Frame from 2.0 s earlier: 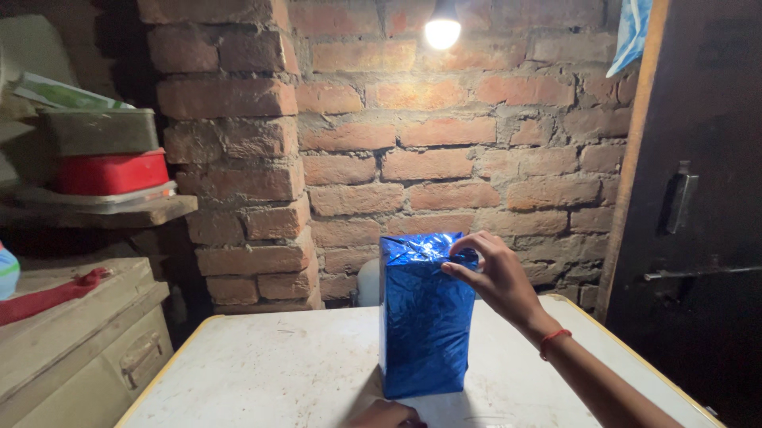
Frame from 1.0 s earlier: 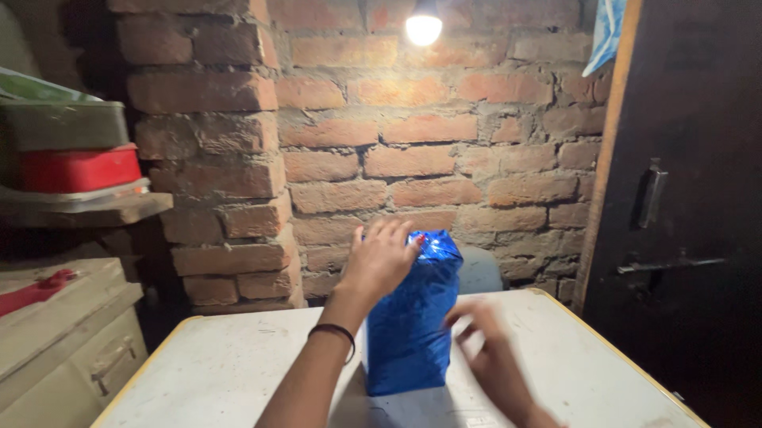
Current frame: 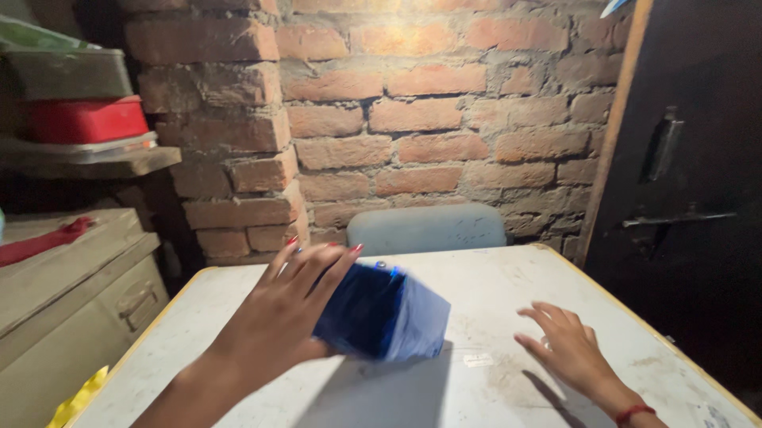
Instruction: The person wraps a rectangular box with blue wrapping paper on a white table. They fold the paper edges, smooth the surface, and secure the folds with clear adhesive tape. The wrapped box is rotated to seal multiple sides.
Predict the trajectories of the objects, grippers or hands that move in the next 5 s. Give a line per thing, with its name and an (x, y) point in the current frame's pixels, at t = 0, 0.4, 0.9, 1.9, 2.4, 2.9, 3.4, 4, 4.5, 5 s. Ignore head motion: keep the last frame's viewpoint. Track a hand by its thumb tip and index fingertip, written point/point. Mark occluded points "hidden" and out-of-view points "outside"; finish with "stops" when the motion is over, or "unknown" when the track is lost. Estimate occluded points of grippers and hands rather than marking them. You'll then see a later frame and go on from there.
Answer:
box wrapped in shiny blue paper: (379, 313) (332, 370) (337, 379) (371, 370) (371, 370) (371, 370) (371, 370) (362, 366) (362, 364) (366, 353)
left hand: (341, 360)/(350, 248) (243, 416)/(259, 369) (219, 405)/(185, 379) (368, 331)/(361, 299) (325, 342)/(318, 314) (292, 413)/(283, 352) (350, 425)/(344, 359) outside/(243, 347) (302, 410)/(285, 365) (296, 337)/(272, 372)
right hand: (516, 339)/(517, 315) (432, 315)/(422, 309) (430, 303)/(411, 318) (377, 323)/(380, 295) (418, 334)/(418, 296) (473, 399)/(446, 345) (451, 411)/(439, 351) (469, 418)/(474, 334) (477, 403)/(468, 337) (499, 319)/(470, 337)

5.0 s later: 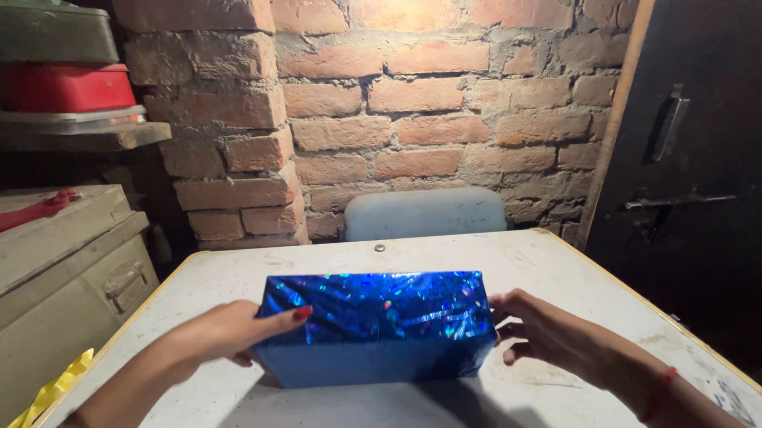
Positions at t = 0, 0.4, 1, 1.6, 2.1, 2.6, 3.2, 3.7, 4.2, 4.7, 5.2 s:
left hand: (302, 315)/(277, 352) (320, 294)/(281, 297) (416, 324)/(418, 288) (414, 324)/(424, 296) (393, 337)/(391, 294) (324, 332)/(319, 292) (320, 327)/(316, 299) (324, 344)/(305, 248) (316, 350)/(314, 279) (313, 349)/(309, 293) (388, 358)/(385, 300)
right hand: (507, 296)/(476, 315) (484, 305)/(481, 279) (457, 333)/(443, 283) (464, 337)/(449, 301) (464, 334)/(453, 295) (466, 339)/(457, 298) (466, 344)/(459, 300) (468, 338)/(462, 298) (469, 338)/(462, 298) (469, 340)/(461, 299) (464, 342)/(456, 301)

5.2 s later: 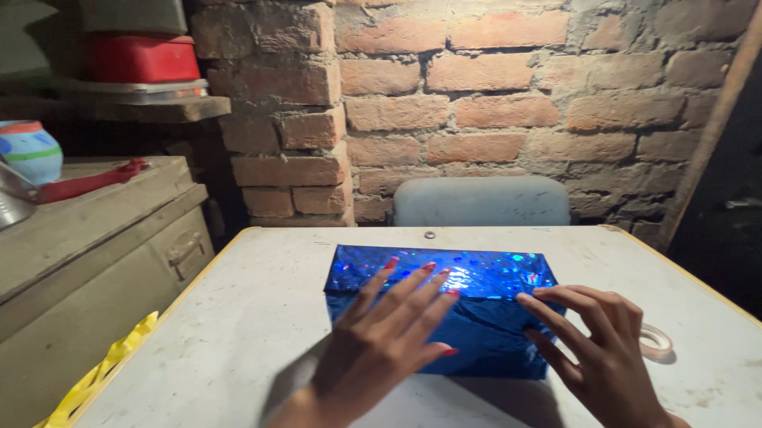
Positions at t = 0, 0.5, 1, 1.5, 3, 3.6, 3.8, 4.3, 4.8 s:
left hand: (446, 354)/(447, 292) (488, 359)/(493, 293) (487, 365)/(491, 294) (489, 369)/(490, 293) (517, 373)/(517, 297) (512, 371)/(513, 297) stops
right hand: (528, 344)/(523, 300) (527, 345)/(530, 300) (526, 345)/(539, 294) (542, 338)/(551, 281) (546, 334)/(541, 301) (555, 343)/(569, 293) (560, 338)/(567, 292) (555, 336)/(544, 299) (551, 334)/(538, 297)

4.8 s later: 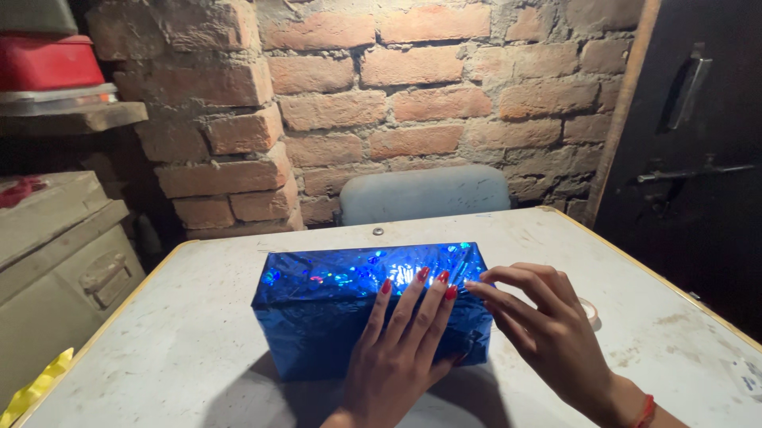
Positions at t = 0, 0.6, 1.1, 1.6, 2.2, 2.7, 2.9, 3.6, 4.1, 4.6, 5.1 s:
left hand: (457, 360)/(447, 290) (426, 353)/(405, 283) (424, 357)/(402, 289) (427, 359)/(413, 293) (427, 363)/(421, 300) (430, 376)/(434, 308) (426, 378)/(437, 315) (455, 362)/(454, 287) stops

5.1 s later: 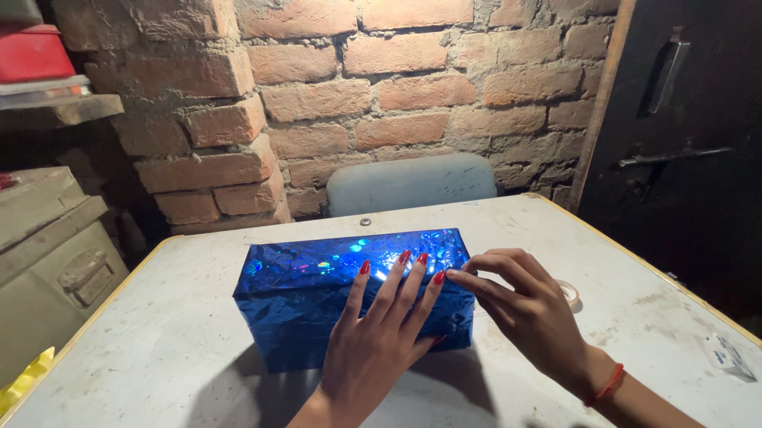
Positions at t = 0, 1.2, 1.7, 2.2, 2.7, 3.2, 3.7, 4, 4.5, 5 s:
left hand: (439, 345)/(437, 275) (439, 343)/(436, 270) (440, 343)/(434, 277) (438, 338)/(431, 272) (433, 334)/(435, 275) (433, 334)/(433, 275) (427, 332)/(427, 277) (425, 336)/(424, 277) (432, 333)/(430, 272) (428, 337)/(423, 275)
right hand: (469, 305)/(448, 272) (466, 304)/(444, 277) (468, 320)/(447, 284) (518, 367)/(497, 323) outside outside outside outside outside outside

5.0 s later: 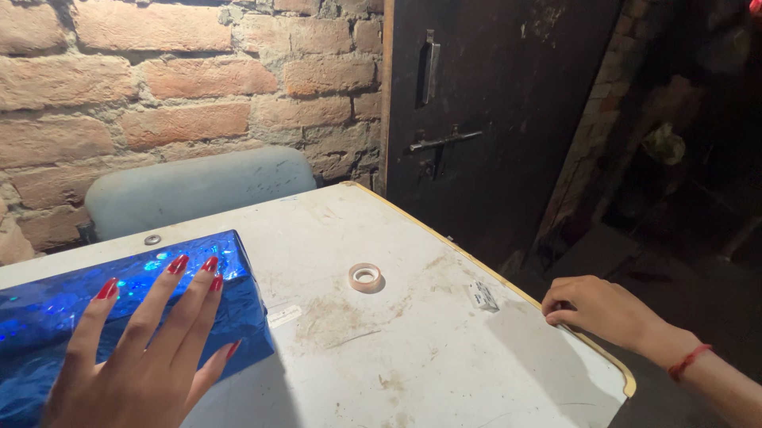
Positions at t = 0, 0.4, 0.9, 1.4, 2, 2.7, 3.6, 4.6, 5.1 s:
strip of clear tape: hidden hidden (569, 317) hidden hidden (235, 270) (241, 279) (242, 282) (240, 273)
left hand: (223, 356)/(203, 286) (223, 350)/(203, 285) (219, 345)/(205, 282) (216, 346)/(206, 281) (221, 330)/(219, 277) (223, 331)/(214, 279) (222, 353)/(203, 290) (235, 292)/(238, 297) (218, 277)/(227, 278)
right hand: (543, 319)/(547, 320) (548, 317)/(559, 322) (575, 305)/(576, 328) (618, 290)/(610, 311) (423, 258)/(423, 268) (270, 296)/(237, 266) (267, 296)/(231, 268) (269, 308)/(238, 278) (271, 312)/(269, 287)

